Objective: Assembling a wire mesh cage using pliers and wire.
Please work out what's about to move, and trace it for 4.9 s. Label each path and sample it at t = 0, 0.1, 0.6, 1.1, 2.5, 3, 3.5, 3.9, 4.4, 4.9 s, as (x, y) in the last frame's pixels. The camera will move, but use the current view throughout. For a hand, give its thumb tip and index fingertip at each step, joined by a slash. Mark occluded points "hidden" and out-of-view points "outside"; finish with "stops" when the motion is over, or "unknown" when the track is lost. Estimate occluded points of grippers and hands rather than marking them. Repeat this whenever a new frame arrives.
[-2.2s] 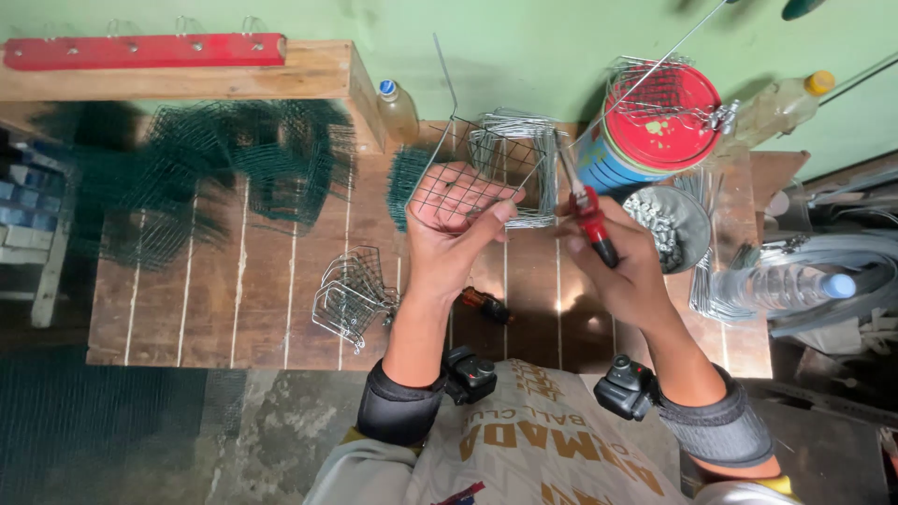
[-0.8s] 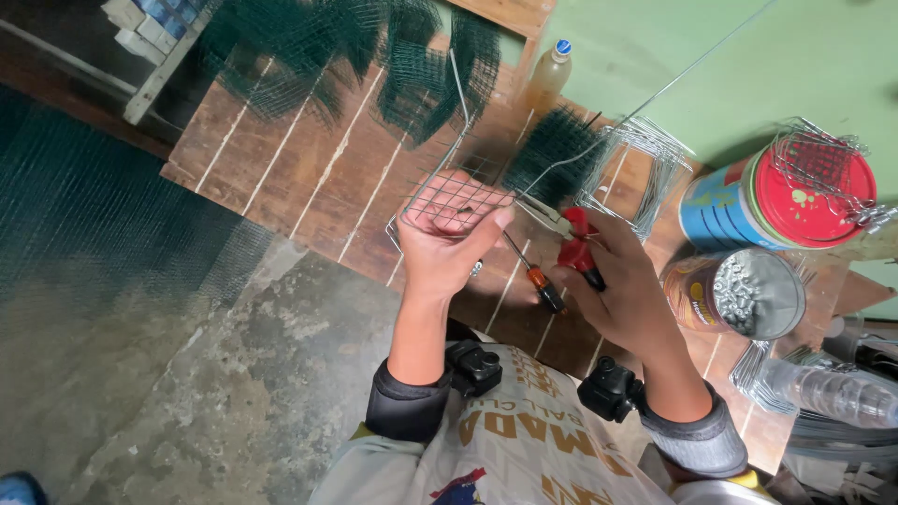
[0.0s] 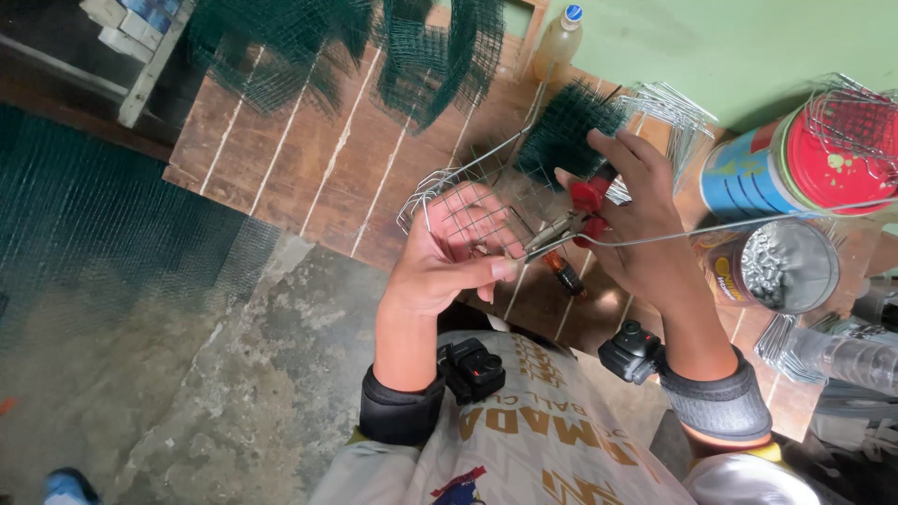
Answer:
red-handled long-nose pliers: (581, 219) (578, 219) (565, 226) (587, 247) (624, 254) (662, 263) (666, 274) (687, 263) (704, 265) (719, 264)
wire mesh panel with bent wire frame: (488, 208) (488, 207) (495, 203) (504, 199) (540, 206) (582, 226) (584, 222) (606, 210) (623, 206) (643, 196)
left hand: (502, 268)/(496, 205) (499, 269)/(495, 206) (507, 267)/(496, 205) (524, 246)/(518, 214) (561, 245)/(535, 198) (592, 273)/(590, 206) (595, 272)/(588, 200) (628, 254)/(619, 212) (648, 244)/(645, 232) (663, 238)/(644, 193)
right hand: (586, 236)/(573, 196) (582, 233)/(568, 193) (573, 255)/(559, 202) (587, 273)/(585, 229) (616, 295)/(636, 233) (665, 283)/(679, 245) (672, 307)/(689, 272) (674, 294)/(703, 259) (694, 300)/(717, 259) (707, 298)/(724, 269)

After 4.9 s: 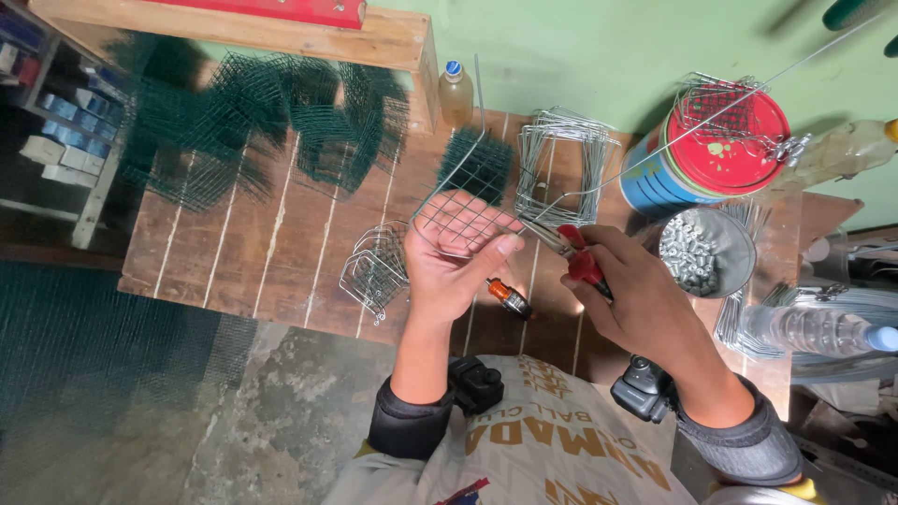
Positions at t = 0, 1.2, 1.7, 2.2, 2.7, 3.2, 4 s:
red-handled long-nose pliers: (574, 254) (562, 253) (555, 252) (555, 249) (602, 211) (605, 186) (590, 210)
wire mesh panel with bent wire frame: (480, 209) (475, 209) (479, 207) (479, 202) (472, 201) (517, 209) (503, 228)
left hand: (508, 242)/(480, 206) (467, 210)/(476, 202) (472, 209)/(475, 197) (472, 237)/(452, 183) (468, 232)/(440, 181) (500, 229)/(491, 204) (472, 200)/(487, 161)
right hand: (572, 287)/(579, 257) (555, 274)/(555, 235) (548, 267)/(552, 242) (550, 271)/(547, 219) (592, 230)/(578, 211) (555, 231)/(575, 182) (546, 258)/(558, 215)

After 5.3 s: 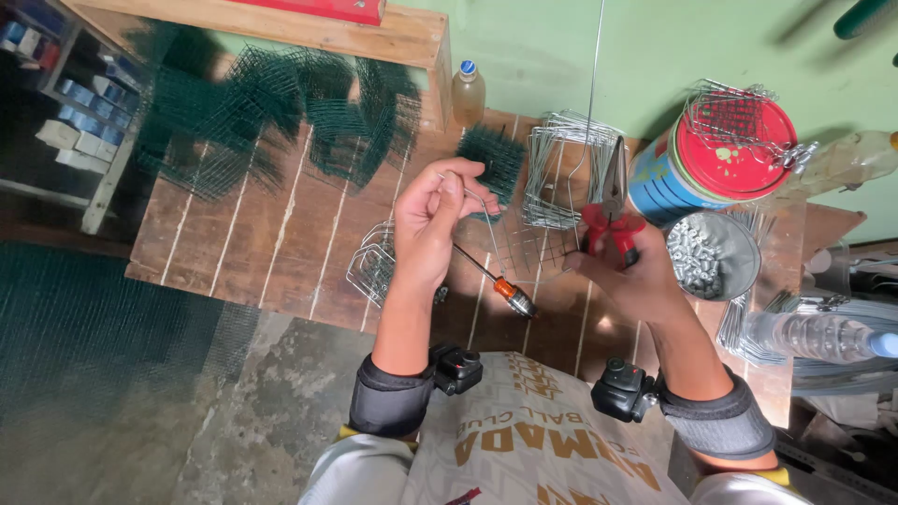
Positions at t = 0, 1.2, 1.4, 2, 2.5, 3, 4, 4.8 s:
red-handled long-nose pliers: (613, 215) (632, 222) (631, 221) (629, 221) (674, 198) (691, 179) (692, 175) (705, 180)
wire mesh panel with bent wire frame: (539, 250) (548, 250) (546, 247) (547, 263) (567, 249) (582, 227) (584, 208) (605, 169)
left hand: (456, 177)/(479, 170) (493, 210)/(484, 174) (492, 205)/(481, 168) (488, 220)/(472, 180) (505, 246)/(504, 213) (539, 234)/(546, 203) (541, 221)/(544, 186) (573, 210)/(563, 165)
right hand: (571, 260)/(582, 229) (592, 265)/(598, 227) (593, 265)/(599, 226) (597, 281)/(594, 233) (620, 232)/(629, 202) (651, 203)/(655, 180) (636, 211)/(647, 189) (622, 218)/(660, 183)

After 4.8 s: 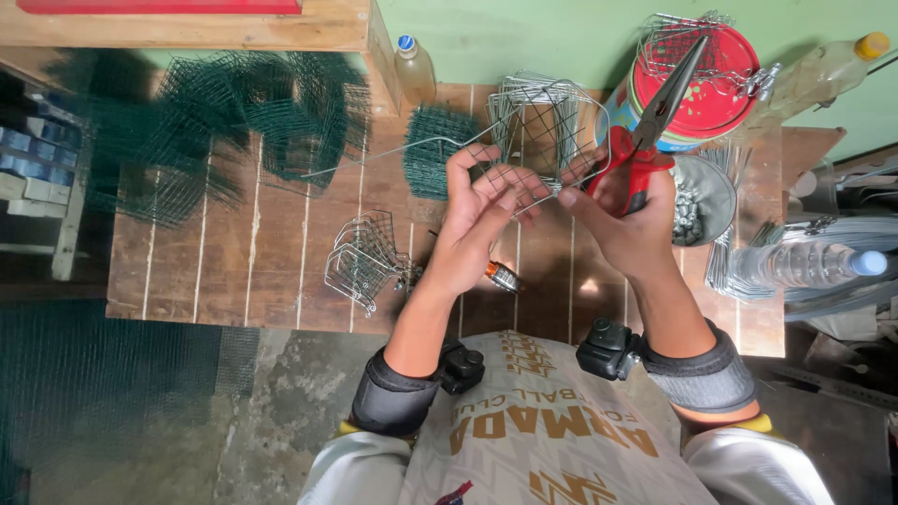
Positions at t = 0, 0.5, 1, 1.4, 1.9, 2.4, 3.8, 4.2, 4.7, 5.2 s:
red-handled long-nose pliers: (643, 143) (648, 147) (659, 152) (662, 161) (568, 209) (528, 200) (500, 207) (506, 214) (498, 216) (499, 218)
wire mesh panel with bent wire frame: (540, 147) (541, 140) (541, 138) (541, 144) (442, 113) (422, 118) (419, 155) (432, 169) (427, 173) (415, 174)
left hand: (512, 195)/(496, 149) (528, 202)/(493, 151) (539, 208)/(502, 158) (549, 207)/(513, 156) (470, 170)/(426, 144) (456, 174)/(399, 147) (433, 208)/(389, 170) (434, 227)/(401, 170) (439, 235)/(405, 174) (436, 232)/(387, 174)
right hand: (567, 194)/(598, 152) (567, 207)/(599, 155) (564, 211)/(608, 156) (564, 191)/(620, 147) (561, 227)/(589, 236) (518, 221)/(559, 227) (474, 248)/(508, 225) (476, 241)/(511, 215) (468, 255)/(508, 208) (466, 254)/(513, 220)

